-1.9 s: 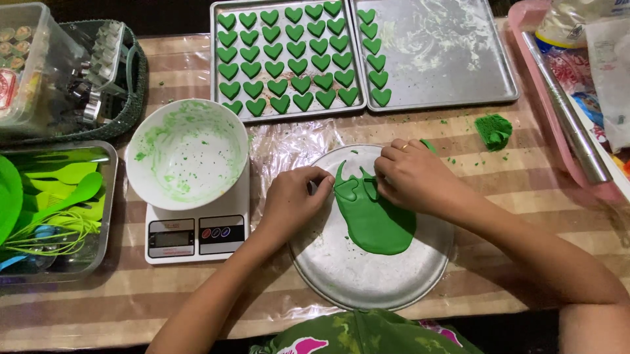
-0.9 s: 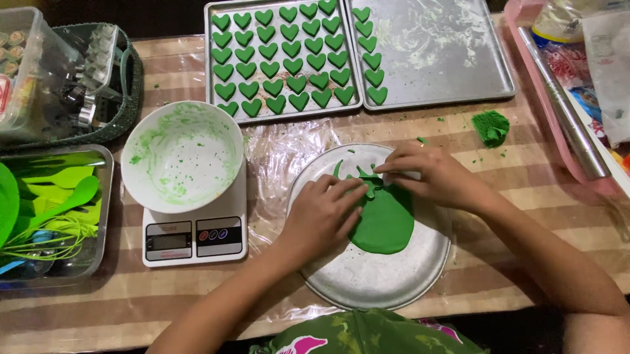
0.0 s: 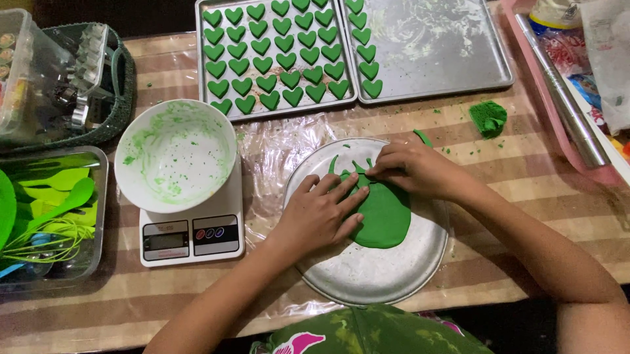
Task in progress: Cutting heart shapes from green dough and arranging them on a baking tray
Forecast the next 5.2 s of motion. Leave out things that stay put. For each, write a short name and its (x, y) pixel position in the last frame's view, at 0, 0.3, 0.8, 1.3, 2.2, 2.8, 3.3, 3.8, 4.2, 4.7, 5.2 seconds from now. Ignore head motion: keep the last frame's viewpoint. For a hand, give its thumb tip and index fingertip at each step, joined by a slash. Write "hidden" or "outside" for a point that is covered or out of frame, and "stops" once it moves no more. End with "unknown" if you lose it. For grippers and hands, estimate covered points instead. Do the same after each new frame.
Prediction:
green dough heart: (340, 186) (340, 186) (340, 186) (340, 186) (340, 186) (340, 186) (340, 186) hidden hidden hidden (337, 160)
small green dough scrap: (334, 164) (334, 164) hidden hidden (347, 161) hidden hidden (381, 144) (382, 155) (383, 148) (383, 144)
left hand: (362, 214)/(368, 188) (364, 214)/(369, 188) (325, 188)/(344, 159) (324, 177)/(329, 172) (343, 169)/(336, 162) (343, 179)/(346, 174) (333, 177)/(337, 169) (341, 185)/(342, 175) (342, 187)/(347, 174) (337, 186)/(345, 166) (328, 165)/(320, 147)
right hand: (378, 178)/(375, 177) (378, 180)/(376, 179) (376, 165)/(354, 168) (369, 168)/(370, 165) (347, 174)/(338, 161) (358, 163)/(353, 157) (350, 171)/(353, 167) (359, 152)/(357, 148) (389, 153)/(384, 150) (390, 144)/(389, 144) (340, 156)/(335, 144)

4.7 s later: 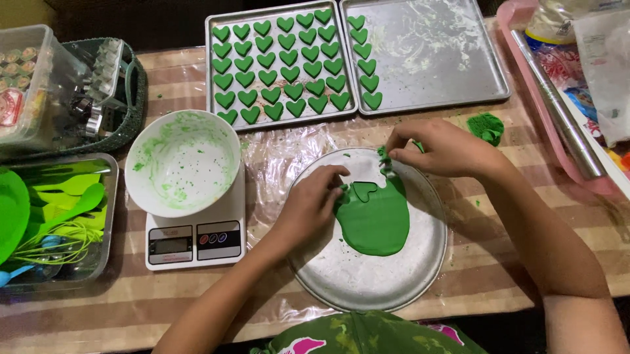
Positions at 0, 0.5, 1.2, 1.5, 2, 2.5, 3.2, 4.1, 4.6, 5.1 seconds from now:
green dough heart: hidden (339, 168) (357, 4) stops
left hand: (340, 194)/(347, 175) (331, 174)/(323, 156) (316, 206)/(315, 193) (314, 206)/(319, 201) (315, 209)/(321, 203) (317, 209)/(323, 204) (319, 211)/(324, 205) (320, 210)/(326, 205) (321, 212)/(329, 205) (325, 213)/(332, 207)
right hand: (391, 154)/(389, 154) (342, 165)/(338, 153) outside outside (356, 1)/outside (367, 4)/outside (365, 46)/(365, 29) (374, 47)/(371, 42) (373, 66)/(373, 53) (376, 83)/(379, 77)

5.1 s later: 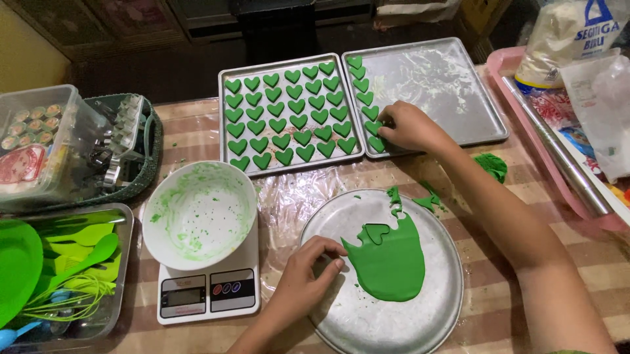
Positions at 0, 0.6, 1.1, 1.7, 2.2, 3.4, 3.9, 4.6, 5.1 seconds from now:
right hand: (380, 129)/(381, 123) (379, 126)/(381, 126) (378, 129)/(380, 129) (373, 111)/(372, 105) (368, 110)/(370, 104) (374, 114)/(368, 116) (372, 96)/(366, 90) (376, 99)/(371, 97) (373, 102)/(365, 104)

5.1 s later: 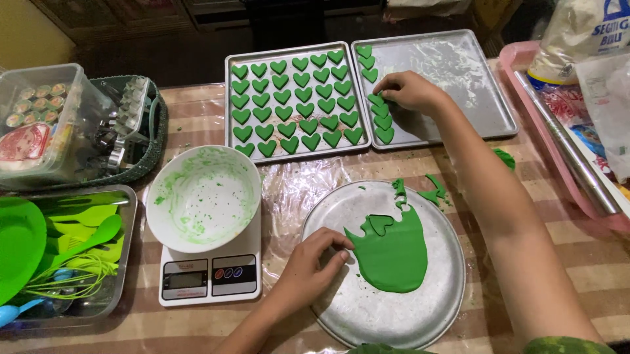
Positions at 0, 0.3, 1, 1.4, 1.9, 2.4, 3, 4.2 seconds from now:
green dough heart: (367, 62) (367, 62) (367, 62) (367, 62) (367, 62) (367, 62) (369, 71) (370, 77)
green dough heart: (370, 75) (370, 75) (368, 75) (372, 87) stops
right hand: (384, 93)/(374, 95) (378, 93)/(377, 91) (374, 69)/(375, 69) (380, 82)/(378, 79) (379, 83)/(376, 80) (380, 61)/(376, 54) (374, 64)/(375, 66) (378, 60)/(369, 56)

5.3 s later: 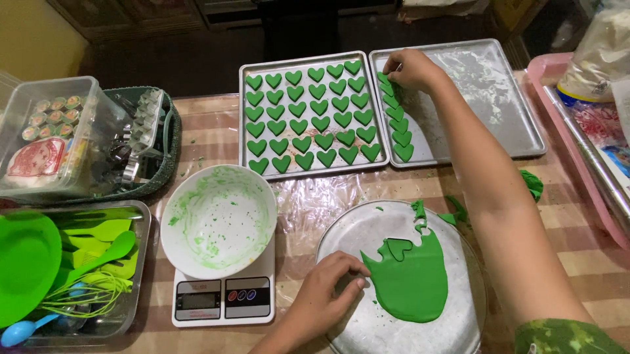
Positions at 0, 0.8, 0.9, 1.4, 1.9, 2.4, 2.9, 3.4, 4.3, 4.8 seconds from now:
green dough heart: (384, 79) (388, 75) (388, 75) (388, 75) (388, 75) (388, 75) (391, 73) (387, 61) stops
left hand: (361, 281)/(366, 276) (359, 267)/(364, 249) (358, 268)/(366, 249) (391, 249)/(399, 228) (373, 64)/(376, 58) (374, 73)/(371, 66) (380, 73)/(379, 69) (376, 56)/(379, 57) (377, 53)/(373, 53) (384, 63)/(391, 66)
right hand: (389, 75)/(386, 75) (433, 205)/(420, 195) (431, 218)/(422, 206) (425, 227)/(415, 215) (434, 220)/(419, 209) (443, 215)/(425, 209) (453, 209)/(432, 202) (454, 211)/(431, 206) stops

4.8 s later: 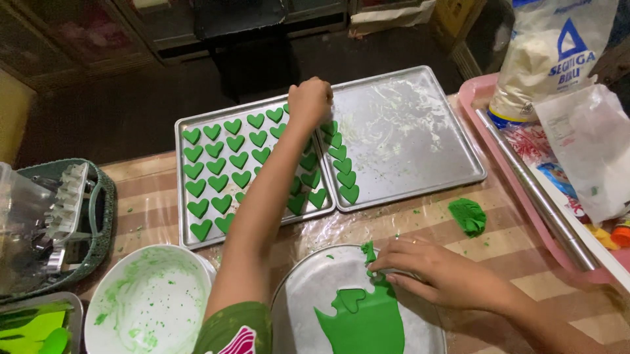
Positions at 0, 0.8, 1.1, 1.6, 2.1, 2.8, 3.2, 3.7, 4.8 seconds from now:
left hand: (322, 103)/(330, 105) (322, 122)/(326, 123) (317, 116)/(318, 116) (315, 109)/(322, 113) (309, 108)/(311, 113) (321, 129)/(329, 126) (326, 135)/(332, 132) (317, 123)/(330, 125) (324, 141)/(324, 142)

